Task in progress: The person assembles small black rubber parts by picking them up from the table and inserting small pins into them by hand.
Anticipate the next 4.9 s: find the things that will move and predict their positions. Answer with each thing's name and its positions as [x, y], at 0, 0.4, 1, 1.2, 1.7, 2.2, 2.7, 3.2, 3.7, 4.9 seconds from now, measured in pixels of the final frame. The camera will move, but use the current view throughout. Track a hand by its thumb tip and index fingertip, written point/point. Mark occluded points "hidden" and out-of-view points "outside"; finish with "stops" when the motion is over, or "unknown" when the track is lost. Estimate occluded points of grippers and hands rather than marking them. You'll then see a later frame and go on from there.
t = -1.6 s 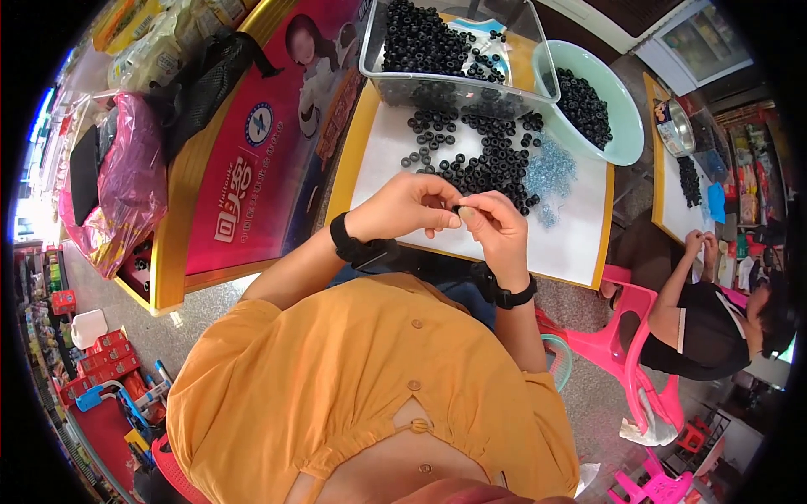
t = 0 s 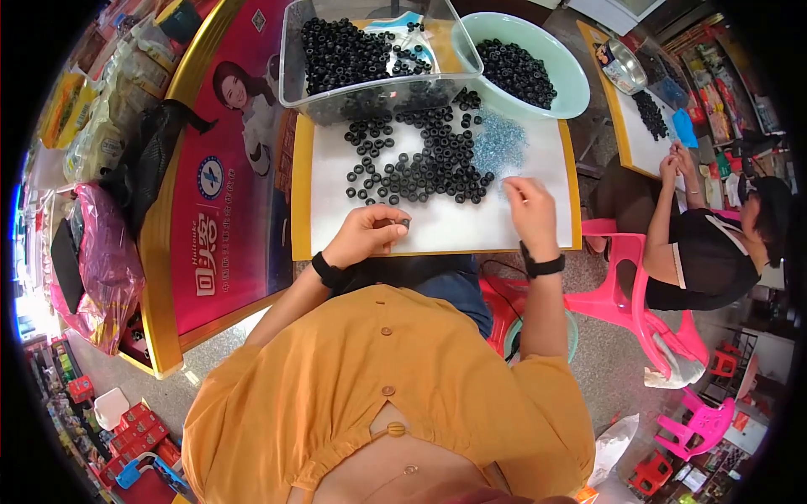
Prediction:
small black rubber ring: [405, 223] [407, 226] [408, 225] [409, 226] [408, 225] [408, 225] [409, 225] [412, 227] [412, 227] [421, 242]
left hand: [406, 229]/[409, 223] [406, 232]/[408, 224] [406, 232]/[410, 223] [405, 233]/[410, 224] [407, 233]/[411, 223] [406, 232]/[410, 223] [408, 233]/[411, 224] [409, 234]/[412, 225] [410, 235]/[414, 226] [417, 251]/[423, 238]
right hand: [505, 190]/[502, 184] [520, 176]/[518, 170] [474, 165]/[470, 156] [496, 167]/[493, 162] [498, 202]/[494, 198] [487, 191]/[483, 182] [443, 166]/[439, 159] [449, 173]/[444, 166] [458, 154]/[452, 145] [402, 81]/[416, 62]

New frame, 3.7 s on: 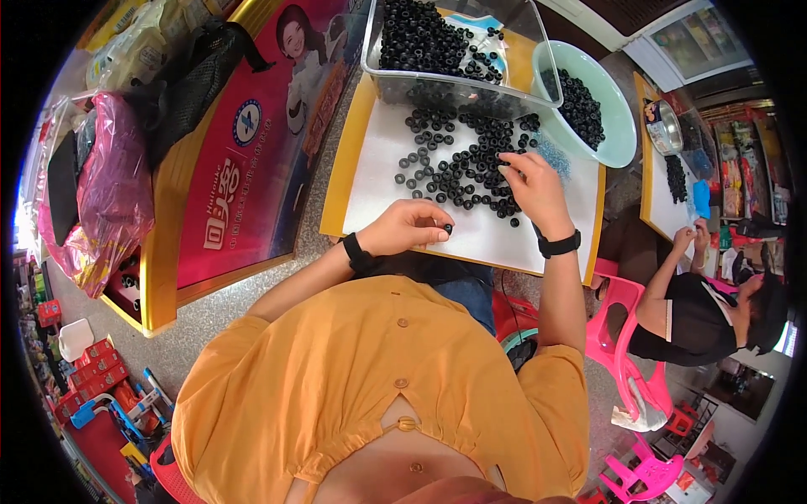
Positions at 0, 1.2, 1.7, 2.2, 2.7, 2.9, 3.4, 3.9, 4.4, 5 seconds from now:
small black rubber ring: [448, 228] [454, 245] [457, 240] [453, 232] [449, 232] [448, 229] [445, 226] [446, 226] [447, 228] [453, 196]
handful of black rubber parts: hidden [482, 69] [479, 91] [525, 54] [471, 158] [473, 149] hidden hidden hidden hidden
left hand: [445, 235]/[449, 227] [449, 253]/[456, 241] [452, 247]/[458, 237] [450, 239]/[456, 230] [446, 240]/[451, 232] [444, 237]/[451, 228] [442, 234]/[448, 226] [442, 233]/[448, 225] [444, 235]/[450, 227] [453, 206]/[457, 194]
right hand: [508, 169]/[505, 159] [467, 80]/[481, 65] [469, 102]/[458, 90] [513, 61]/[509, 46] [470, 167]/[466, 155] [474, 160]/[464, 140] [509, 131]/[495, 119] [472, 145]/[465, 137] [449, 150]/[450, 145] [483, 162]/[481, 152]

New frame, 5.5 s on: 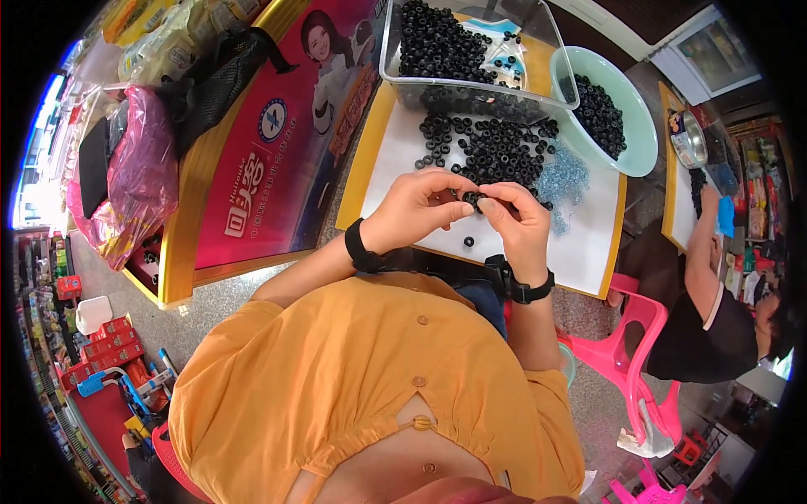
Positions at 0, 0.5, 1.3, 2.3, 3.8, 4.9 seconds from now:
small black rubber ring: [470, 198] [477, 208] [483, 220] [481, 222] [461, 231] [463, 235]
small black insert piece: [482, 198] [485, 208] hidden hidden [509, 222] hidden
left hand: [468, 209]/[473, 191] [475, 223]/[479, 200] [474, 230]/[492, 212] [477, 235]/[497, 212] [459, 240]/[462, 228] [463, 243]/[470, 237]
right hand: [484, 202]/[484, 188] [492, 214]/[493, 201] [498, 221]/[468, 211] [492, 222]/[469, 211] [509, 228]/[510, 218] [474, 235]/[469, 226]

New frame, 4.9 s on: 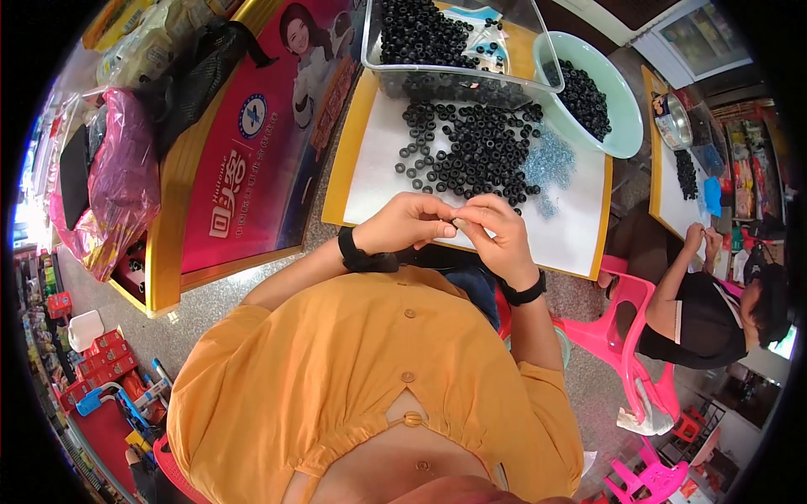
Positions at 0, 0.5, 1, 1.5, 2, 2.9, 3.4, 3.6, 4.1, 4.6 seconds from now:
small black rubber ring: [451, 220] [446, 217] [441, 214] [453, 211] [462, 210] [465, 223] [454, 215] [453, 214] [437, 202] [438, 204]
small black insert piece: hidden [490, 205] [486, 205] [459, 210] [467, 210] hidden hidden hidden [476, 208] [481, 206]
left hand: [452, 229]/[458, 223] [435, 228]/[443, 223] [440, 221]/[447, 212] [453, 222]/[457, 202] [459, 224]/[465, 202] [457, 227]/[467, 211] [449, 223]/[457, 210] [450, 221]/[460, 209] [439, 210]/[442, 196] [439, 211]/[440, 198]
right hand: [463, 220]/[458, 211] [450, 239]/[440, 216] [491, 208]/[490, 200] [465, 216]/[466, 204] [477, 211]/[472, 205] [479, 216]/[449, 211] [468, 207]/[451, 214] [468, 208]/[450, 214] [481, 220]/[472, 203] [494, 209]/[491, 200]

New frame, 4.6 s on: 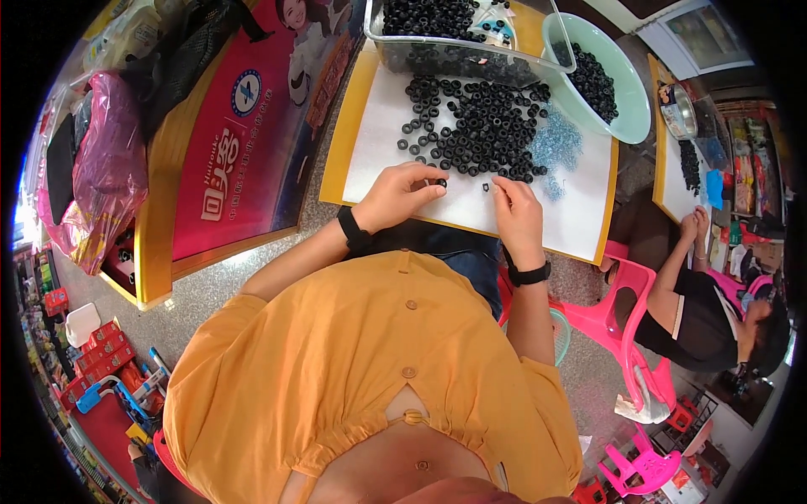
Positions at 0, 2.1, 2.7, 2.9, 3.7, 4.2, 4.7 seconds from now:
small black rubber ring: [441, 183] [472, 193] [479, 200] [480, 206] [489, 207] [487, 209] [493, 205]
small black insert piece: [485, 186] [482, 193] [490, 200] [490, 207] [497, 206] [494, 209] [501, 207]
left hand: [442, 191]/[444, 177] [469, 205]/[478, 183] [471, 212]/[488, 188] [474, 216]/[492, 192] [480, 223]/[497, 198] [479, 218]/[496, 194] [481, 214]/[501, 189]
right hand: [499, 189]/[496, 181] [483, 200]/[485, 189] [495, 208]/[496, 196] [495, 210]/[494, 197] [500, 213]/[500, 200] [496, 214]/[498, 201] [504, 217]/[503, 204]

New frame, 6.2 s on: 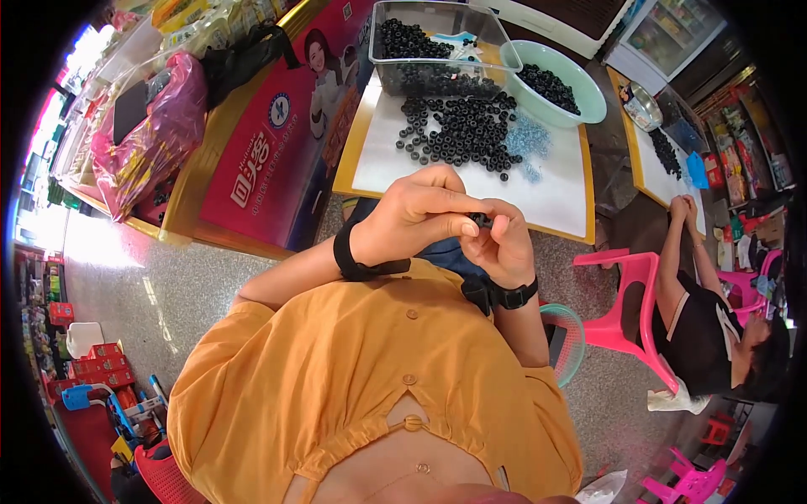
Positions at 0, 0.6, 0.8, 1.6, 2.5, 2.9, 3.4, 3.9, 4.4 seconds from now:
small black rubber ring: [479, 219] [463, 235] [455, 220] hidden hidden hidden hidden hidden hidden
small black insert piece: [487, 222] [472, 235] [462, 220] hidden hidden hidden hidden hidden hidden
left hand: [469, 231]/[486, 205] [459, 247]/[474, 221] [451, 230]/[461, 207] [453, 214]/[459, 195] [428, 190]/[432, 186] [428, 189]/[432, 186] [429, 189]/[433, 187] [435, 188]/[441, 171] [433, 190]/[438, 179]
right hand: [511, 216]/[469, 208] [491, 226]/[449, 220] [484, 216]/[452, 211] [460, 208]/[452, 205] [514, 119]/[515, 118] [502, 124]/[506, 124] [502, 121]/[505, 121] [445, 173]/[439, 185] [445, 178]/[438, 187]

